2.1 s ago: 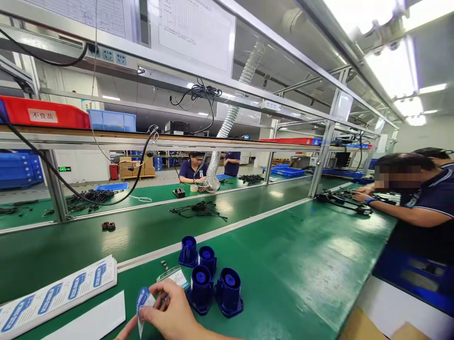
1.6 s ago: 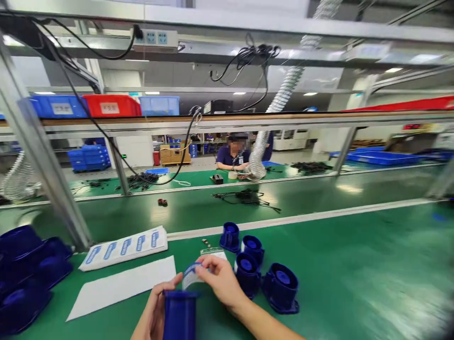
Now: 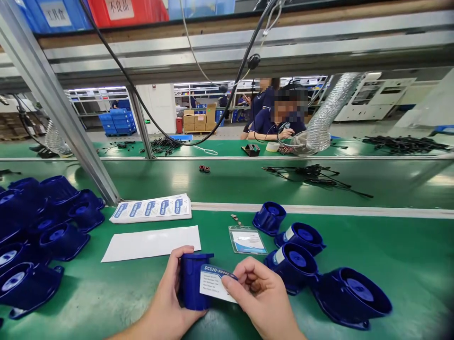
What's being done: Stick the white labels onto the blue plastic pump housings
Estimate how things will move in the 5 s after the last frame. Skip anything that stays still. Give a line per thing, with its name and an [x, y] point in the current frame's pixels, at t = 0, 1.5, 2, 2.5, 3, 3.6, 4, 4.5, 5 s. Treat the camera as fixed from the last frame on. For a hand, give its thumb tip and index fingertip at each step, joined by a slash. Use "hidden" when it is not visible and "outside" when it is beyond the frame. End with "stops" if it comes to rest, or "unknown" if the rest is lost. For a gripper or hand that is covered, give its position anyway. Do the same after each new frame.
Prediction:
blue plastic pump housing: [194, 280] [195, 282] [195, 282] [195, 282] [195, 282] [195, 282] [195, 282] [195, 281] [202, 289]
white and blue label: [218, 283] [213, 293] [213, 294] [213, 292] [213, 291] [214, 290] [213, 289] [214, 290] [219, 304]
left hand: [208, 307]/[191, 254] [206, 312]/[193, 257] [206, 312]/[193, 257] [206, 313]/[193, 257] [206, 312]/[193, 256] [206, 312]/[193, 256] [206, 307]/[193, 254] [211, 301]/[192, 255] [205, 303]/[205, 272]
right hand: [222, 274]/[233, 283] [215, 283]/[229, 292] [215, 282]/[229, 291] [215, 281]/[228, 292] [214, 282]/[229, 291] [214, 279]/[228, 290] [214, 280]/[227, 290] [217, 284]/[228, 284] [209, 288]/[211, 261]

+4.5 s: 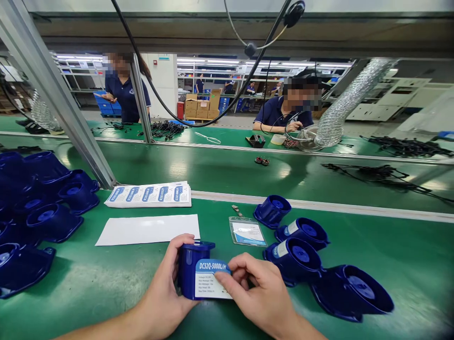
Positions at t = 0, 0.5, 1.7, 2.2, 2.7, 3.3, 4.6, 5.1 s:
blue plastic pump housing: [194, 270] [201, 279] [196, 277] [200, 280] [204, 284] [204, 260] [201, 275] [201, 275]
white and blue label: [214, 280] [219, 294] [211, 294] [216, 296] [220, 299] [219, 255] [208, 273] [208, 275]
left hand: [210, 291]/[192, 243] [203, 291]/[205, 262] [194, 276]/[198, 256] unknown
right hand: [217, 274]/[227, 274] [210, 278]/[211, 250] [199, 297]/[205, 252] unknown

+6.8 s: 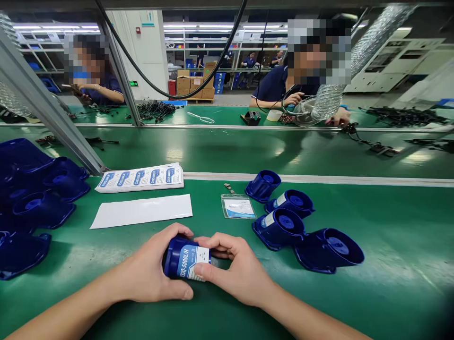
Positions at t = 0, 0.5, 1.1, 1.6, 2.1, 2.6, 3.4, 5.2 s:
blue plastic pump housing: [187, 260] [188, 262] [190, 264] [190, 268] [190, 267] [190, 271] [188, 269] hidden
white and blue label: [194, 263] [195, 263] [197, 268] [198, 279] [194, 272] [195, 273] [193, 277] hidden
left hand: [190, 288]/[190, 239] [194, 281]/[188, 250] [203, 281]/[185, 255] [201, 264]/[185, 262] [191, 243]/[182, 256] [184, 247]/[186, 237] [179, 243]/[185, 224] [158, 225]/[170, 200]
right hand: [195, 270]/[199, 251] [193, 285]/[192, 250] [197, 297]/[196, 258] [201, 291]/[193, 258] [191, 267]/[190, 248] [177, 297]/[174, 264] [181, 292]/[172, 260] unknown

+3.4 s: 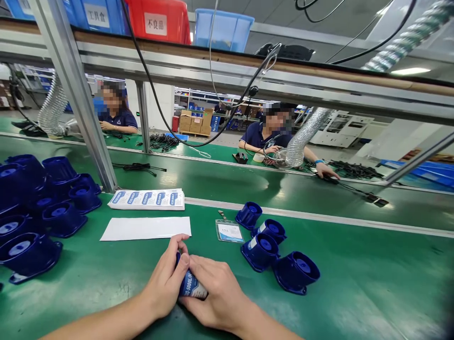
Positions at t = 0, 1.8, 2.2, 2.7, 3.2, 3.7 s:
blue plastic pump housing: [190, 279] hidden [193, 256] [194, 251] stops
white and blue label: [194, 285] hidden [189, 262] [186, 257] [192, 258] [191, 257]
left hand: [186, 252]/[188, 241] [170, 236]/[175, 220] [181, 234]/[180, 223] [190, 243]/[181, 226] [205, 268]/[187, 225] [193, 252]/[188, 228]

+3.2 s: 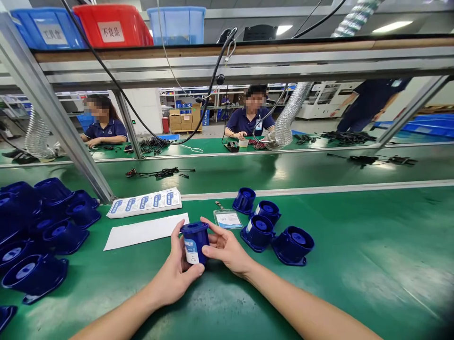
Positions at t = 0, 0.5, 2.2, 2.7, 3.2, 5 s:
left hand: [202, 258]/[183, 221] [190, 245]/[185, 224] unknown
right hand: [203, 251]/[199, 218] [202, 250]/[199, 218] [198, 252]/[197, 221] [206, 259]/[197, 219] [194, 260]/[195, 220] [227, 250]/[220, 229]

